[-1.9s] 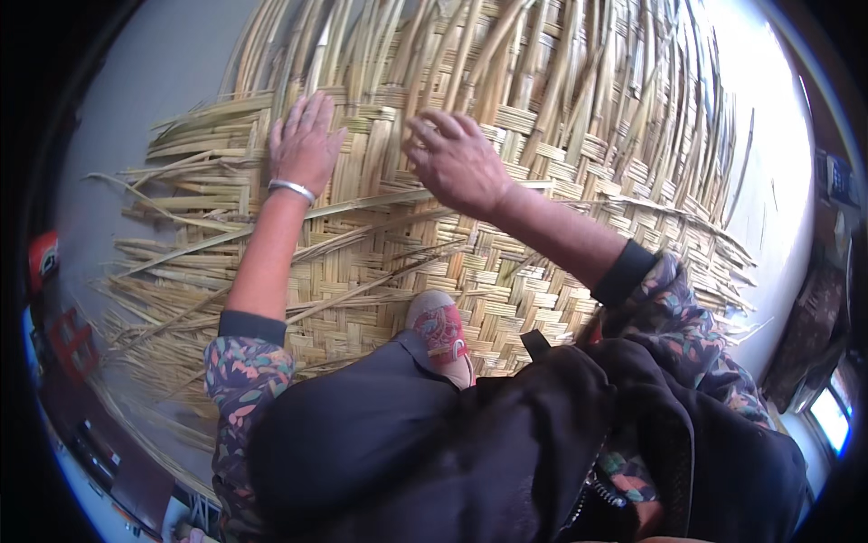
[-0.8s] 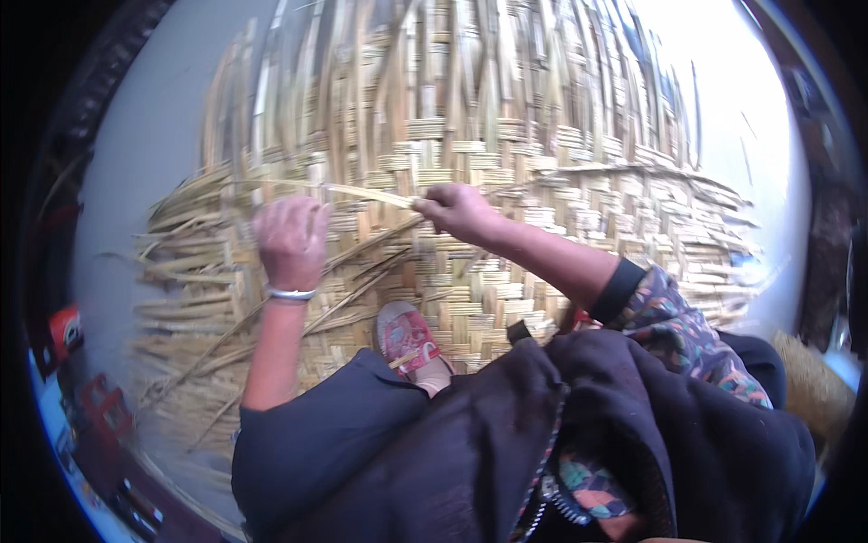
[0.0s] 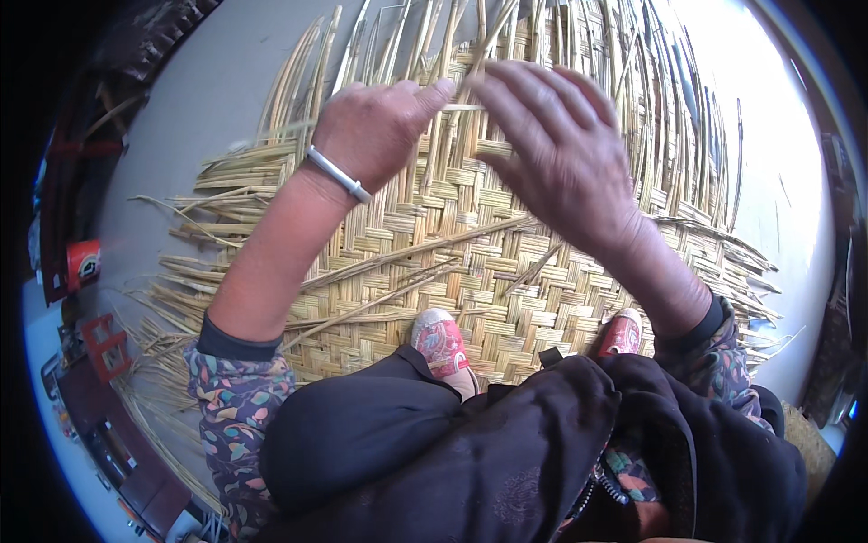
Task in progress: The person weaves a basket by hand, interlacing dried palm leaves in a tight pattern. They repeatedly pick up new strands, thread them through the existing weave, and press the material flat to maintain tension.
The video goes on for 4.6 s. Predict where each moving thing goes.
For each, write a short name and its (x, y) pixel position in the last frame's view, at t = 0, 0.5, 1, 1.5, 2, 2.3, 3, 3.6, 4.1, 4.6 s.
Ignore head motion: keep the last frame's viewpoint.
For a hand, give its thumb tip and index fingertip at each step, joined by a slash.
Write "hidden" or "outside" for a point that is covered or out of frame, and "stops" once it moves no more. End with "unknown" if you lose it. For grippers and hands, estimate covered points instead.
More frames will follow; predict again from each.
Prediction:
long flat dried palm strip: (458, 106) (570, 124) (526, 84) (536, 83) (536, 81) (537, 78) (491, 99) (473, 91) (463, 97) (459, 136)
left hand: (419, 102)/(446, 86) (441, 104)/(411, 63) (471, 100)/(445, 105) (484, 104)/(472, 102) (484, 116)/(479, 110) (493, 95)/(492, 95) (485, 47)/(484, 53) (401, 34)/(409, 46) (422, 72)/(420, 70) (378, 126)/(379, 132)
right hand: (484, 145)/(476, 78) (560, 142)/(551, 146) (512, 87)/(501, 94) (516, 85)/(498, 89) (528, 87)/(509, 92) (532, 89)/(514, 93) (481, 110)/(479, 108) (508, 104)/(511, 118) (502, 117)/(517, 126) (503, 139)/(509, 142)

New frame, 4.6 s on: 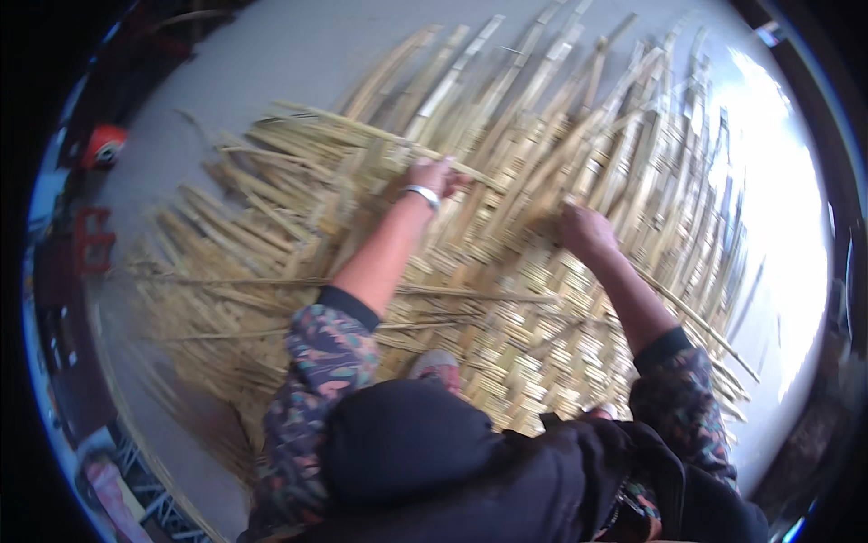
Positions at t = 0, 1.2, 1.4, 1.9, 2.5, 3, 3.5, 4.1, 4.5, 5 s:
long flat dried palm strip: (522, 200) (491, 158) (494, 162) (500, 164) (510, 151) (501, 169) (500, 163) (482, 169) (479, 178) (436, 162)
left hand: (451, 157)/(448, 162) (467, 141)/(462, 131) (482, 141)/(475, 140) (497, 149)/(481, 147) (502, 118)/(497, 122) (556, 66)/(552, 74) (539, 31)/(534, 30) (471, 129)/(454, 121) (454, 164)/(437, 155) (415, 141)/(399, 141)
right hand: (559, 219)/(562, 221) (493, 172)/(495, 175) (493, 172)/(499, 171) (499, 176)/(502, 176) (500, 167)/(505, 167) (493, 169)/(498, 168) (491, 169)/(498, 170) (492, 177)/(492, 174) (495, 196)/(492, 192) (450, 168)/(452, 154)

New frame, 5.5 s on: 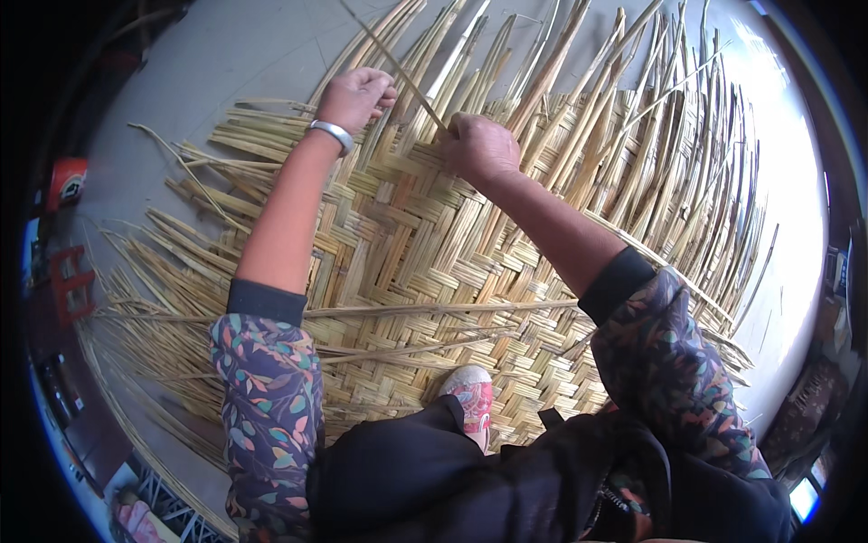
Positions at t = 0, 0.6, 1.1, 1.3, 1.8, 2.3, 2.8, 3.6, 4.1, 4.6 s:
long flat dried palm strip: (437, 122) (456, 115) (468, 108) (475, 115) (460, 122) (442, 116) (421, 134) (350, 104) (360, 90) (374, 86)
left hand: (389, 78)/(393, 82) (420, 85)/(404, 78) (444, 95)/(432, 95) (435, 100)/(432, 96) (394, 71)/(401, 60) (399, 64)/(396, 67) (366, 95)/(361, 95) (321, 85)/(328, 72) (371, 107)/(374, 107) (365, 98)/(369, 91)
right hand: (445, 136)/(451, 139) (455, 135)/(460, 134) (462, 134)/(465, 133) (462, 134)/(466, 130) (448, 137)/(448, 132) (452, 138)/(455, 133) (453, 150)/(450, 142) (361, 111)/(373, 112) (363, 106)/(376, 103) (371, 106)/(384, 102)

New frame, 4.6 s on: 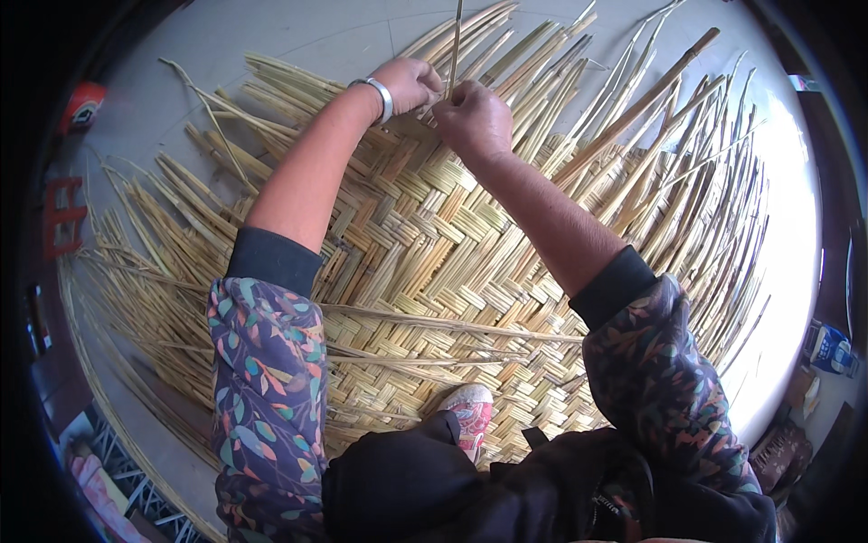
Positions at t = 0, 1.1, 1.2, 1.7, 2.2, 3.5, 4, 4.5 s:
long flat dried palm strip: (450, 88) (560, 212) (560, 212) (560, 212) (679, 309) (617, 220) (635, 229) (645, 244)
left hand: (430, 96)/(435, 90) (434, 121)/(429, 84) (434, 124)/(440, 81) (479, 206)/(497, 169) (517, 193)/(529, 170) (622, 247)/(605, 236) (621, 247)/(618, 238) (633, 257)/(623, 251)
right hand: (441, 107)/(452, 107) (491, 218)/(488, 194) (499, 254)/(495, 231) (633, 301)/(631, 289) (674, 303)/(666, 296) (676, 267)/(675, 267) stops

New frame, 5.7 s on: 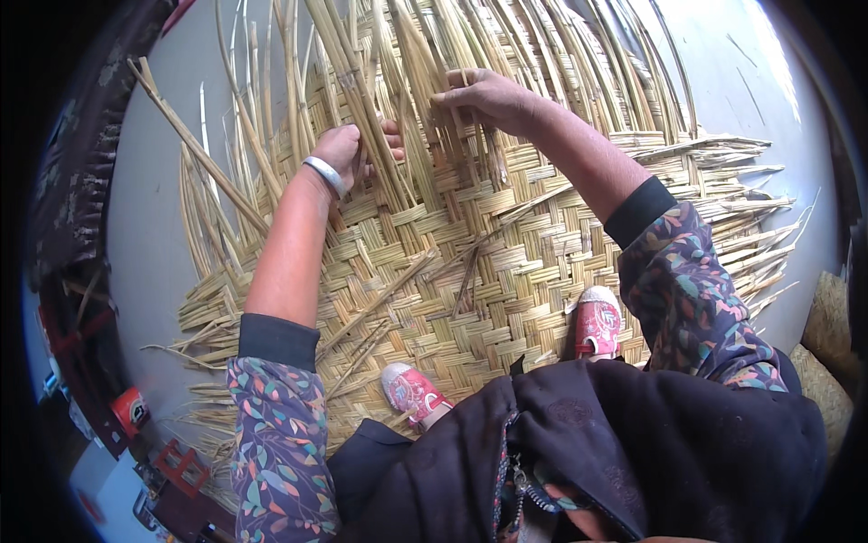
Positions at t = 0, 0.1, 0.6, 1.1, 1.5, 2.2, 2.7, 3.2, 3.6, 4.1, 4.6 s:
long flat dried palm strip: (404, 95) (400, 95) (390, 98) (415, 95) (530, 105) (539, 126) (566, 123) (585, 119) (485, 69) (458, 92) (536, 68)
left hand: (372, 125)/(394, 127) (371, 127)/(393, 129) (371, 135)/(387, 137) (390, 132)/(403, 132) (365, 130)/(377, 120) (425, 153)/(360, 133) (440, 188)/(420, 157) (509, 151)/(504, 128) (491, 130)/(475, 133) (475, 124)/(466, 134) (481, 135)/(476, 127)
right hand: (434, 101)/(435, 101) (438, 98)/(438, 98) (428, 33)/(403, 64) (447, 51)/(432, 55) (499, 111)/(492, 105) (506, 133)/(499, 125) (543, 120)/(538, 122) (667, 99)/(645, 104) (538, 78)/(520, 88) (481, 100)/(485, 98) (519, 93)/(507, 90)

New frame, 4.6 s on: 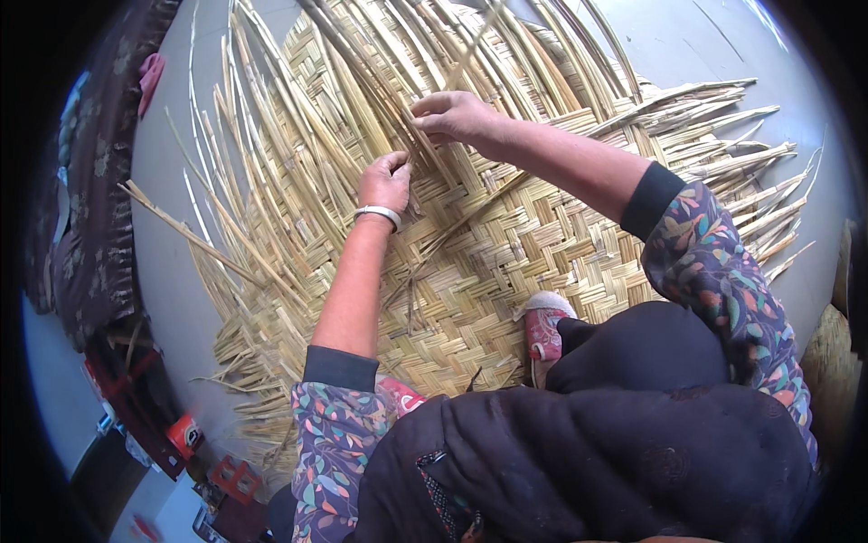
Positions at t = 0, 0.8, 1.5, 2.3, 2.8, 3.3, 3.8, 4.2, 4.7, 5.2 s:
long flat dried palm strip: (454, 77) (504, 128) (437, 101) (438, 102) (436, 106) (436, 102) (438, 98) (495, 102) (493, 118) (495, 140)
left hand: (410, 164)/(406, 157) (468, 153)/(459, 137) (448, 138)/(441, 147) (449, 140)/(443, 148) (446, 142)/(440, 150) (446, 140)/(440, 149) (446, 132)/(441, 142) (458, 139)/(457, 134) (455, 152)/(456, 134) (466, 174)/(470, 149)
right hand: (416, 123)/(413, 119) (521, 122)/(510, 126) (466, 79)/(471, 74) (479, 75)/(483, 67) (453, 90)/(456, 91) (437, 74)/(443, 80) (448, 62)/(440, 71) (461, 69)/(452, 62) (495, 118)/(505, 112) (508, 131)/(515, 129)

